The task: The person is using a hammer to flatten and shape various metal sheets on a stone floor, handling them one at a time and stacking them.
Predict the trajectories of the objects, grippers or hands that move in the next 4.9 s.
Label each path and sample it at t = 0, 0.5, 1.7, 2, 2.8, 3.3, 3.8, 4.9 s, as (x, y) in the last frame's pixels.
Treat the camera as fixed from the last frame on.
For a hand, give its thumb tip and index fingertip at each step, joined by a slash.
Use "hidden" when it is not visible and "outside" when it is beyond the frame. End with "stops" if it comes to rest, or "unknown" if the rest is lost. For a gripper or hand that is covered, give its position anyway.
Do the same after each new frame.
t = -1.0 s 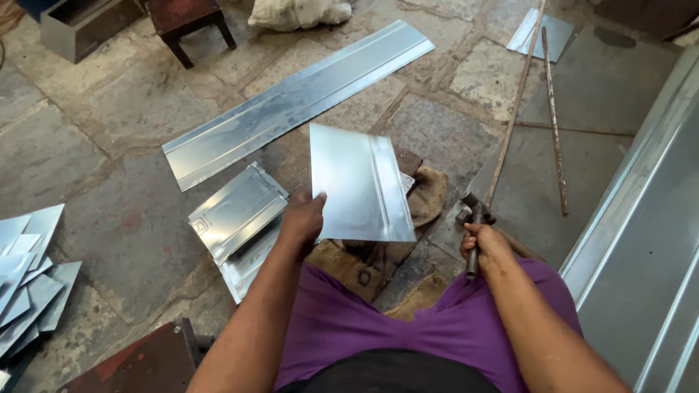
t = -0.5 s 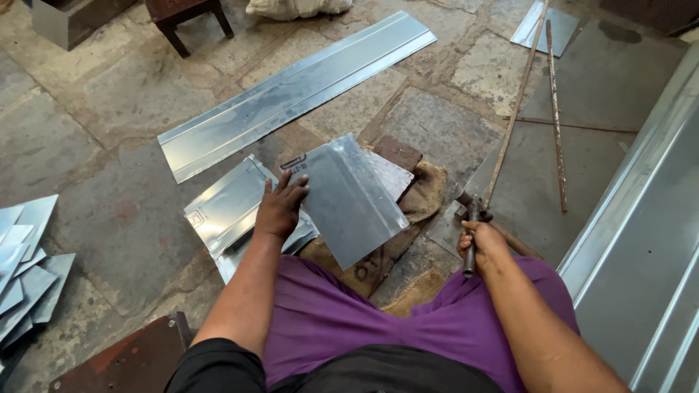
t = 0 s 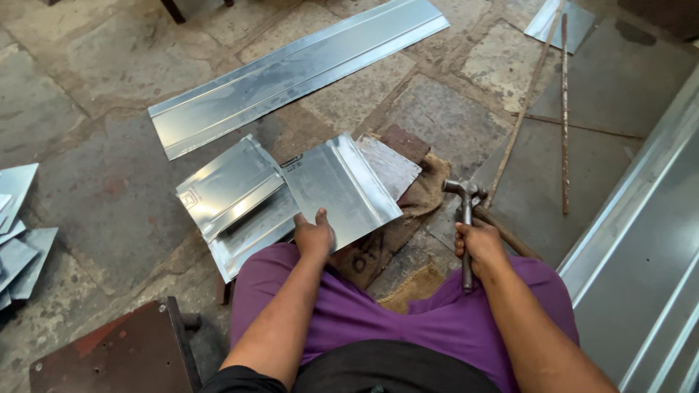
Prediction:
small rectangular metal sheet with black stamp: (341, 192) (353, 205) (358, 202) (358, 200) (356, 192) (357, 196) (358, 194) (357, 186)
ball-peen hammer with dark metal handle: (467, 224) (586, 131) (431, 115) (441, 149) (402, 175) (447, 156) (498, 109) (413, 171)
left hand: (322, 209)/(304, 213) (332, 218)/(306, 201) (332, 218)/(311, 199) (333, 218)/(313, 198) (334, 216)/(317, 199) (331, 215)/(319, 202) (330, 214)/(319, 202) (326, 208)/(326, 209)
right hand: (456, 224)/(458, 227) (516, 140)/(537, 124) (433, 156)/(442, 137) (424, 177)/(430, 164) (408, 198)/(417, 185) (430, 183)/(434, 172) (460, 167)/(473, 142) (419, 199)/(431, 181)

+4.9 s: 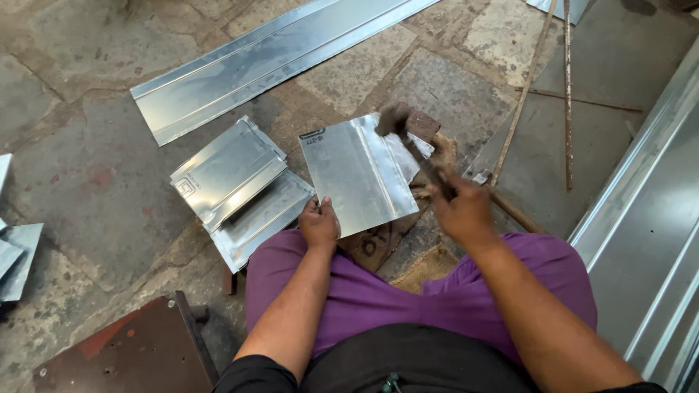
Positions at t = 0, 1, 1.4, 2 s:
small rectangular metal sheet with black stamp: (357, 175) (354, 175) (350, 174) (342, 172)
ball-peen hammer with dark metal handle: (419, 157) (482, 158) (445, 152) (412, 179)
right hand: (427, 187)/(438, 167) (458, 189)/(463, 178) (450, 188)/(459, 163) (430, 214)/(435, 190)

